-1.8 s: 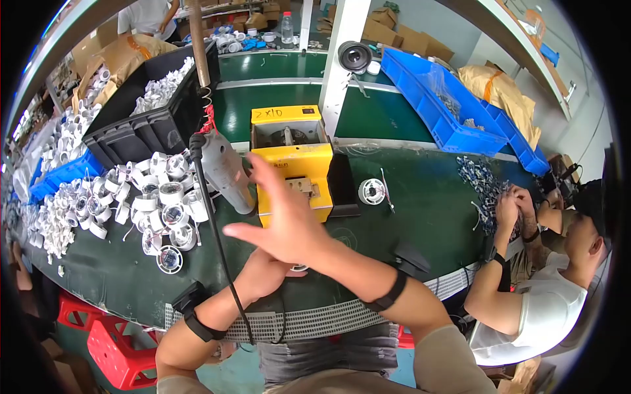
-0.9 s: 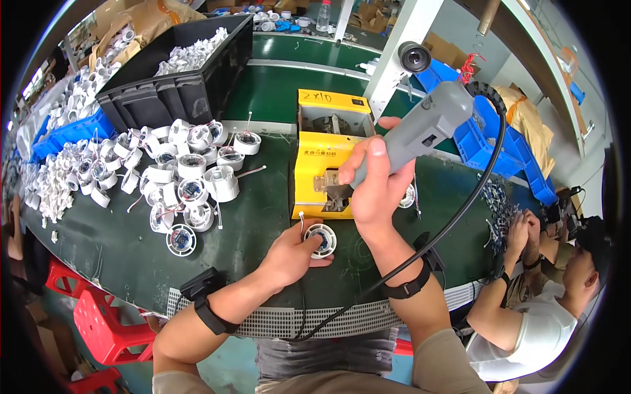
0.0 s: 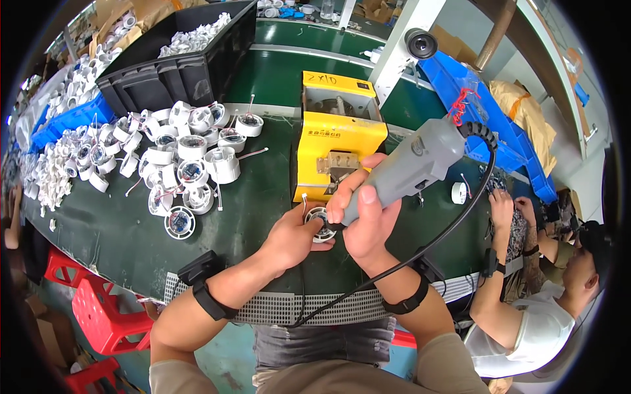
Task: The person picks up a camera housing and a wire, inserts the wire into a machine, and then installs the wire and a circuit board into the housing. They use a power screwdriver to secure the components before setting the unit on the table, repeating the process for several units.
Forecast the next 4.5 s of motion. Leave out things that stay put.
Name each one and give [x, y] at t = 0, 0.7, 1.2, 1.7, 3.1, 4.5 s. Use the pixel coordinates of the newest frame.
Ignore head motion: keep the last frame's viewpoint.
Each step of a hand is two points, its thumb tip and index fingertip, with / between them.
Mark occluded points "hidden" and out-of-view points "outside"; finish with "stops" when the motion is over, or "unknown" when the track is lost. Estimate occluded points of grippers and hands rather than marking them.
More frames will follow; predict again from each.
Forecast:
gray power screwdriver: [404, 169] [292, 132] [292, 132] [292, 132] [292, 132] [403, 118]
white round camera housing with wired circuit board: [320, 224] [225, 157] stops
white round camera housing with wired circuit board: hidden [406, 179] [358, 222] [337, 220] [347, 222] [321, 229]
left hand: [321, 218]/[328, 210] [235, 159]/[220, 139] [345, 221]/[359, 208] [335, 218]/[349, 200] [345, 221]/[358, 196] [329, 228]/[335, 214]
right hand: [364, 187]/[364, 159] [405, 183]/[423, 168] [368, 223]/[362, 211] [368, 222]/[363, 216] [371, 230]/[368, 225] [339, 143]/[367, 103]

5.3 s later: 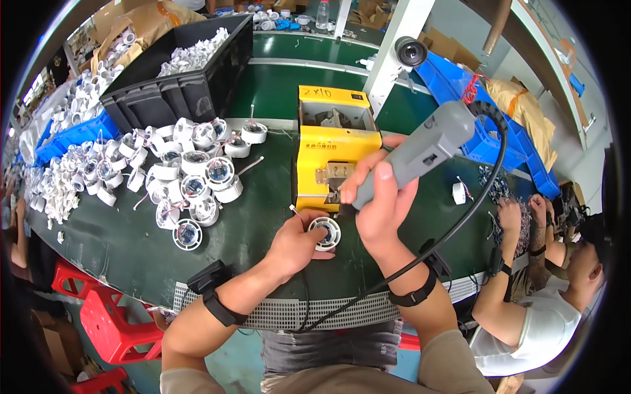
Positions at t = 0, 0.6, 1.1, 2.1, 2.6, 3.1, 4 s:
gray power screwdriver: [414, 156] [395, 178] [372, 190] [286, 150] stops
white round camera housing with wired circuit board: [323, 233] [324, 235] [286, 221] hidden hidden hidden hidden
white round camera housing with wired circuit board: [459, 193] [459, 193] [459, 193] [307, 238] [309, 223] [315, 211] [301, 227]
left hand: [326, 230]/[329, 221] [327, 229]/[330, 220] [280, 220]/[284, 205] [303, 226]/[312, 208] [307, 225]/[312, 201] [282, 169]/[295, 174] [312, 192]/[330, 210]
right hand: [382, 162]/[384, 140] [362, 193]/[365, 167] [396, 206]/[389, 169] [318, 249]/[332, 220] [329, 220]/[323, 210] [330, 208]/[321, 202] [346, 228]/[346, 225]

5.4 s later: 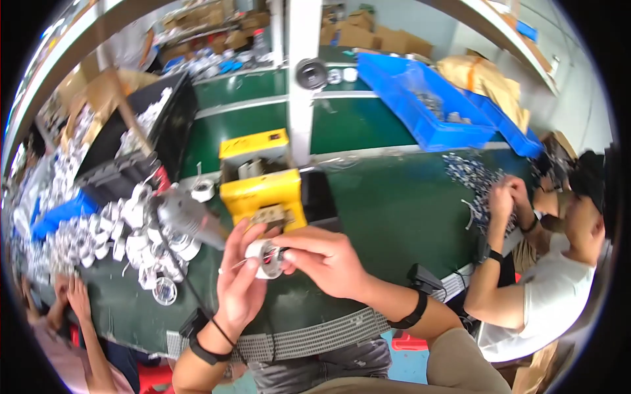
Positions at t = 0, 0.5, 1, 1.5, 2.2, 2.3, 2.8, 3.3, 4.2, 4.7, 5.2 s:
gray power screwdriver: [194, 219] [194, 219] [194, 219] [194, 219] [301, 158] [299, 160] [300, 161] [300, 162] [312, 208] [308, 210] [304, 209]
white round camera housing with wired circuit board: [264, 259] [271, 267] [281, 262] [285, 285] [289, 267] stops
left hand: [252, 261]/[246, 222] [258, 268]/[269, 232] [285, 268]/[278, 235] [288, 262]/[293, 249] [288, 264]/[294, 254] [288, 264]/[295, 254] stops
right hand: [288, 256]/[277, 243] [287, 273]/[284, 260] [289, 260]/[286, 240] [215, 246]/[221, 195] [270, 177]/[283, 150] [269, 179]/[282, 152] [268, 183]/[279, 156] [267, 182]/[279, 156] [282, 230]/[291, 196] [278, 235]/[286, 203] [278, 238]/[284, 206]

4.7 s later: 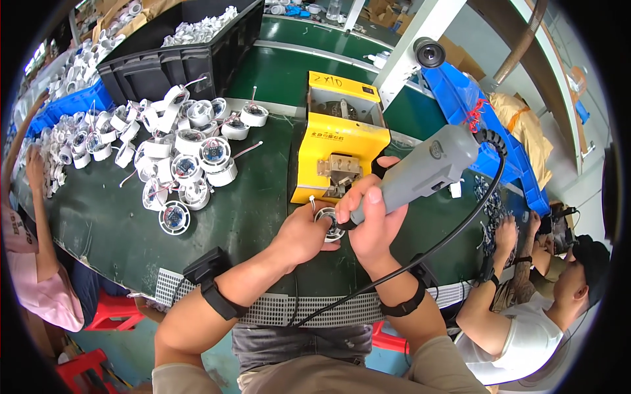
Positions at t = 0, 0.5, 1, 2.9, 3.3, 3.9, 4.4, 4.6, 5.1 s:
gray power screwdriver: [418, 173] [414, 172] [403, 181] [293, 131] stops
white round camera housing with wired circuit board: [329, 224] [331, 223] [285, 207] hidden hidden hidden hidden hidden hidden
white round camera housing with wired circuit board: [455, 189] [455, 189] [455, 189] [338, 230] [338, 229] [339, 221] [341, 222] [340, 217] [338, 211]
left hand: [331, 216]/[336, 211] [332, 217]/[337, 211] [283, 201]/[285, 190] [334, 256]/[341, 216] [326, 233]/[336, 206] [317, 192]/[334, 197] [323, 200]/[338, 193] [322, 206]/[337, 187] [308, 203]/[324, 190]
right hand: [370, 187]/[378, 159] [370, 190]/[375, 161] [414, 204]/[395, 159] [355, 220]/[351, 209] [369, 220]/[361, 211] [346, 229]/[357, 230] [351, 215]/[351, 219] [350, 219]/[348, 224] [355, 224]/[366, 211]

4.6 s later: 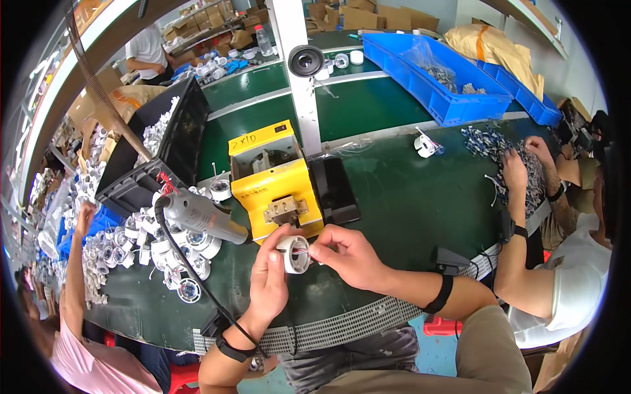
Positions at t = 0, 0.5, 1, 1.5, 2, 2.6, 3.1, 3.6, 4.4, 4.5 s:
gray power screwdriver: [203, 216] [203, 216] [203, 216] [203, 216] [203, 216] [293, 160] [290, 152] [286, 160] [285, 218] [285, 219]
white round camera housing with wired circuit board: [294, 254] [283, 251] [295, 258] [297, 263] [301, 263] [301, 265] [300, 261] stops
left hand: [274, 251]/[289, 228] [265, 252]/[278, 235] [294, 266]/[294, 226] [293, 267]/[291, 223] [311, 257]/[315, 236] [311, 256]/[317, 245] [308, 253]/[314, 243] stops
right hand: [312, 250]/[316, 254] [314, 254]/[314, 240] [314, 267]/[309, 250] [310, 262]/[314, 240] [299, 239]/[299, 218] [271, 174]/[283, 141] [275, 164]/[286, 141] [277, 172]/[287, 153] [290, 222]/[298, 194] [290, 222]/[297, 195]

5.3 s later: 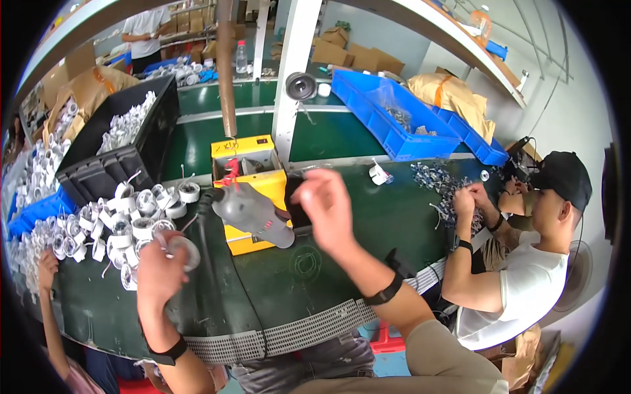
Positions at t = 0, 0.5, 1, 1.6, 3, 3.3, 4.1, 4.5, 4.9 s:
white round camera housing with wired circuit board: [379, 174] [348, 184] [270, 267] [278, 273] [273, 259] [270, 257] [284, 267] [287, 264] hidden
left hand: [178, 250]/[174, 240] [244, 310]/[239, 301] [276, 274]/[266, 239] [276, 288]/[284, 253] [251, 249]/[269, 239] [244, 248]/[262, 235] [275, 264]/[288, 236] [292, 269]/[284, 237] [278, 261]/[280, 251]
right hand: [310, 192]/[311, 174] [331, 192]/[346, 173] [272, 284]/[268, 249] [289, 264]/[285, 267] [297, 262]/[293, 242] [301, 260]/[295, 244] [293, 276]/[295, 263] [291, 262]/[292, 250] [204, 250]/[215, 192]

